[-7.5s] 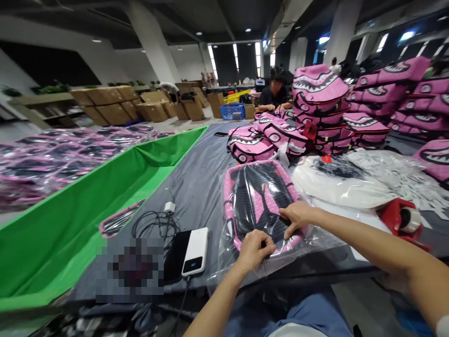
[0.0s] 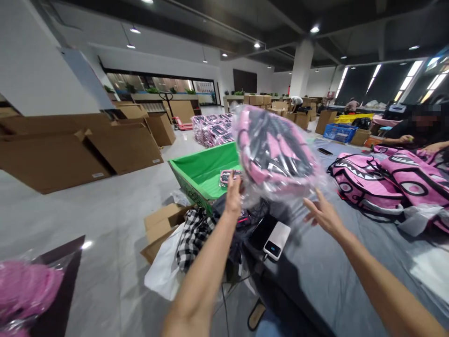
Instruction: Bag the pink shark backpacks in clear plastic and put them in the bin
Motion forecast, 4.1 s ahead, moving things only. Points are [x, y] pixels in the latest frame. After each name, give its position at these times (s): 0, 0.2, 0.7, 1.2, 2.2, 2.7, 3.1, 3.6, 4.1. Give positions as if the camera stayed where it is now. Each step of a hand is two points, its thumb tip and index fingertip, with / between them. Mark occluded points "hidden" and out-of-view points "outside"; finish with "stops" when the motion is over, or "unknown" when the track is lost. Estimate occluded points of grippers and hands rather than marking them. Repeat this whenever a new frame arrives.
pink shark backpack in clear plastic bag: [275, 154] [226, 185] stops
left hand: [241, 186]/[238, 178] [225, 197]/[230, 195] [243, 207]/[242, 198] [243, 208]/[241, 200] [227, 220]/[231, 209] [15, 164]/outside [204, 210]/[207, 202] [239, 221]/[238, 212] [241, 220]/[239, 211]
right hand: [295, 202]/[299, 195] [288, 219]/[288, 212] [327, 278]/[325, 279] stops

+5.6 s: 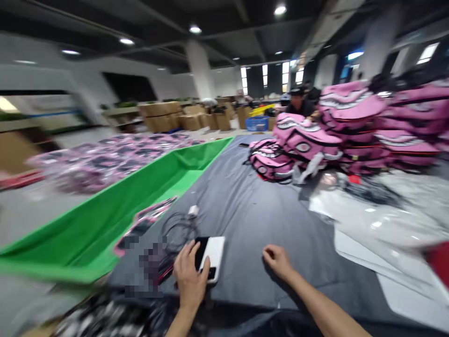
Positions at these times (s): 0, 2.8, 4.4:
pink shark backpack with black straps: hidden [287, 237] [278, 231]
right hand: [263, 254]/[265, 261] [343, 261]/[339, 261] [235, 207]/[240, 216]

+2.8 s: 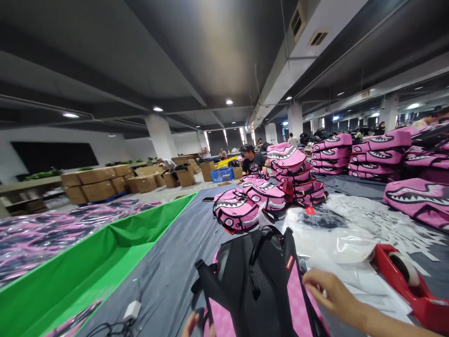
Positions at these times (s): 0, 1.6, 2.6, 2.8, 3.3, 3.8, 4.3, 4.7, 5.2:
pink shark backpack with black straps: [254, 290] [249, 289] [254, 312] [254, 301] [246, 290] [252, 291] [259, 313] [252, 318] [254, 317]
right hand: [306, 292]/[305, 295] [194, 277]/[201, 287] unknown

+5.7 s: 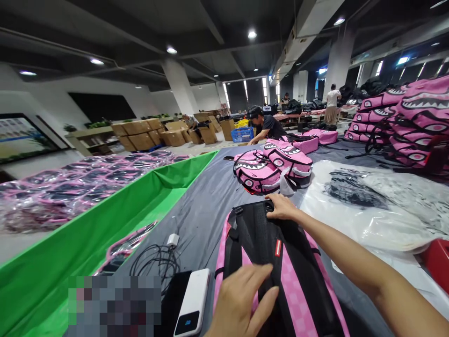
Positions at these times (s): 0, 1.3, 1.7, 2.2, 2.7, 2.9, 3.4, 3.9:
pink shark backpack with black straps: [270, 273] [264, 277] [268, 269] [268, 271] [268, 269] [269, 271] [269, 264] [266, 259]
left hand: [279, 289]/[282, 268] [233, 206]/[230, 214] [243, 199]/[239, 207] [251, 211]/[250, 206] [249, 216]/[249, 216] [249, 217]/[250, 216] [249, 217]/[249, 217] [250, 217]/[248, 211]

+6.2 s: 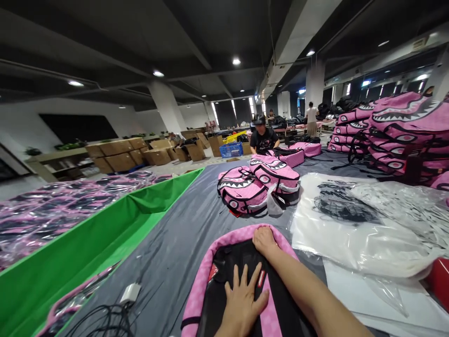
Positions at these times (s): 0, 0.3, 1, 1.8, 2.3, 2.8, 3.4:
pink shark backpack with black straps: [246, 295] [248, 284] [253, 299] [249, 292] [251, 311] [252, 319] outside
left hand: [265, 295]/[258, 268] [261, 272]/[258, 253] [263, 264]/[258, 247] outside [261, 326]/[264, 294] outside/[266, 306] [256, 300]/[242, 274]
right hand: [254, 236]/[256, 236] [268, 230]/[264, 222] [266, 246]/[262, 235] [252, 302]/[251, 292] outside outside [266, 297]/[267, 266]

